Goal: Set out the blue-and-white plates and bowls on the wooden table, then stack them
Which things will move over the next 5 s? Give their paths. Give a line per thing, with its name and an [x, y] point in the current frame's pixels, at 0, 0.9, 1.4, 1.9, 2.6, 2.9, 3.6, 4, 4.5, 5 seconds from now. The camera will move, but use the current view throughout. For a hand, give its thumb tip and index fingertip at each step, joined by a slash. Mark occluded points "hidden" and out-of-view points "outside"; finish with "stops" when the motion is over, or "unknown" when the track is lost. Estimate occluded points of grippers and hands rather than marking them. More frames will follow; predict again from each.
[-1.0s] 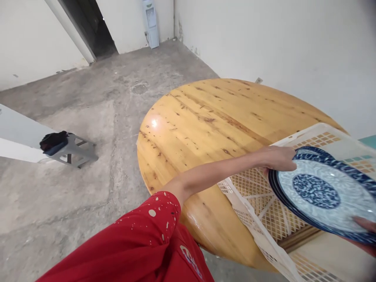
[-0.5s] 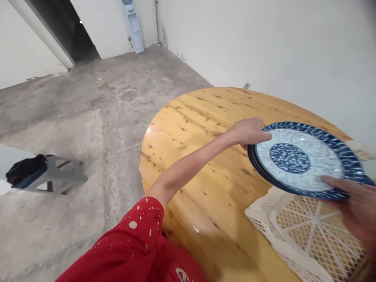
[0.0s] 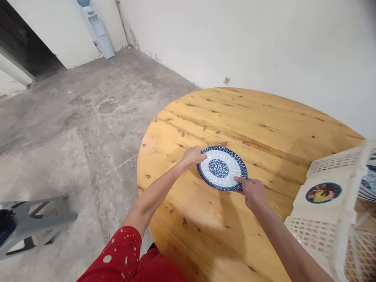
blue-and-white plate: [222, 168] [227, 140] [227, 139] [243, 135] [209, 246] [208, 280] [202, 271] [201, 233] [202, 229] [197, 225]
left hand: [204, 156]/[202, 159] [212, 132]/[211, 136] [211, 129]/[212, 128] [219, 124]/[217, 127] [190, 219]/[192, 218] [185, 249]/[190, 248] [182, 240]/[188, 238] [185, 209]/[191, 209] [186, 206]/[194, 206] [185, 203]/[191, 203]
right hand: [233, 177]/[236, 179] [235, 148]/[237, 148] unknown

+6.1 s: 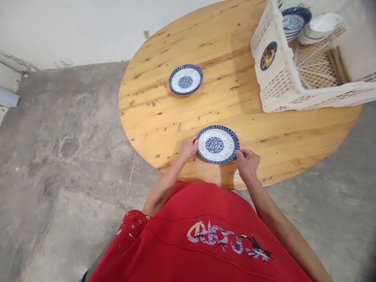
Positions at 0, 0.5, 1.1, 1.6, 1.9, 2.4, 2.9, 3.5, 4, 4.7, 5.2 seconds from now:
left hand: [196, 141]/[196, 146] [180, 148]/[183, 149] [159, 157]/[163, 157] [162, 189]/[165, 188] [164, 203]/[166, 202] [150, 197]/[154, 195] [114, 185]/[118, 183] [123, 153]/[128, 153] [132, 123]/[136, 124] [174, 75]/[172, 78] [177, 75]/[175, 76]
right hand: [235, 151]/[234, 151] [252, 162]/[248, 164] [241, 201]/[239, 202] [238, 210]/[234, 208] [229, 218]/[226, 215] [217, 214]/[216, 210] [164, 196]/[166, 194] [157, 169]/[161, 169] [171, 127]/[172, 128] [193, 92]/[194, 98] unknown

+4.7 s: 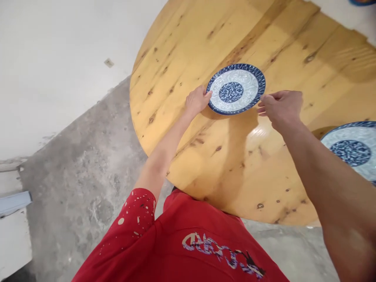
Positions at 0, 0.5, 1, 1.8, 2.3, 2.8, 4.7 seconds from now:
blue-and-white plate: [234, 89] [236, 89] [241, 86] [213, 146] [211, 142] [210, 141] [212, 144]

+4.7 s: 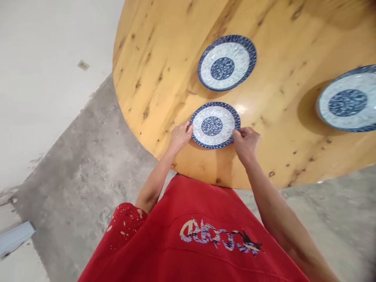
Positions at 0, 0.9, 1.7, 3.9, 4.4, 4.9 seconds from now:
blue-and-white plate: [226, 63] [226, 63] [226, 63] [223, 67] [201, 42] [155, 49]
left hand: [191, 126]/[188, 133] [178, 161]/[180, 164] [130, 165]/[133, 164] [199, 62]/[199, 64] [181, 29]/[180, 32] [150, 34]/[151, 36]

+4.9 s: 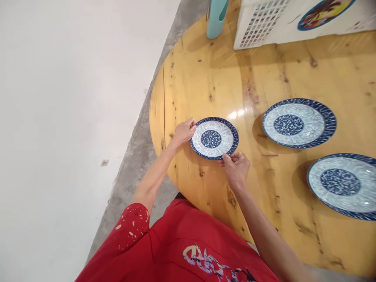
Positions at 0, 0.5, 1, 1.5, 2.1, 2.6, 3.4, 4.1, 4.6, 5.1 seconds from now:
blue-and-white plate: [213, 139] [213, 142] [215, 144] [218, 146] [218, 148] [217, 150] stops
blue-and-white plate: [295, 123] [295, 123] [295, 123] [295, 123] [295, 123] [295, 123] [295, 123] [295, 123] [292, 125] [256, 104]
left hand: [194, 128]/[196, 129] [198, 128]/[199, 129] [200, 129]/[199, 131] [202, 131]/[200, 133] [203, 133]/[202, 136] [203, 135]/[202, 138] [192, 131]/[192, 133] [230, 116]/[229, 121] [264, 121]/[261, 121] [228, 104]/[226, 110]
right hand: [224, 154]/[230, 157] [217, 157]/[223, 163] [221, 159]/[225, 165] [225, 162]/[229, 167] [222, 165]/[227, 171] [220, 168]/[226, 174] [229, 180]/[224, 187] [287, 152]/[287, 152] unknown

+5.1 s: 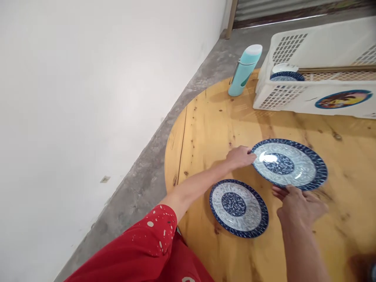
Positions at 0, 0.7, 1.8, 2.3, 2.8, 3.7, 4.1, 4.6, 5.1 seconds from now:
blue-and-white plate: [285, 164] [220, 130] [220, 125] stops
left hand: [253, 156]/[250, 160] [204, 127]/[202, 132] [199, 129]/[199, 133] [207, 129]/[208, 131] stops
right hand: [277, 183]/[280, 184] [221, 142]/[220, 144] [196, 156]/[198, 161] [190, 165]/[189, 169] [191, 164]/[192, 169] [190, 170]/[191, 174] [188, 170]/[190, 174] [187, 173]/[190, 176] [189, 174]/[190, 177]

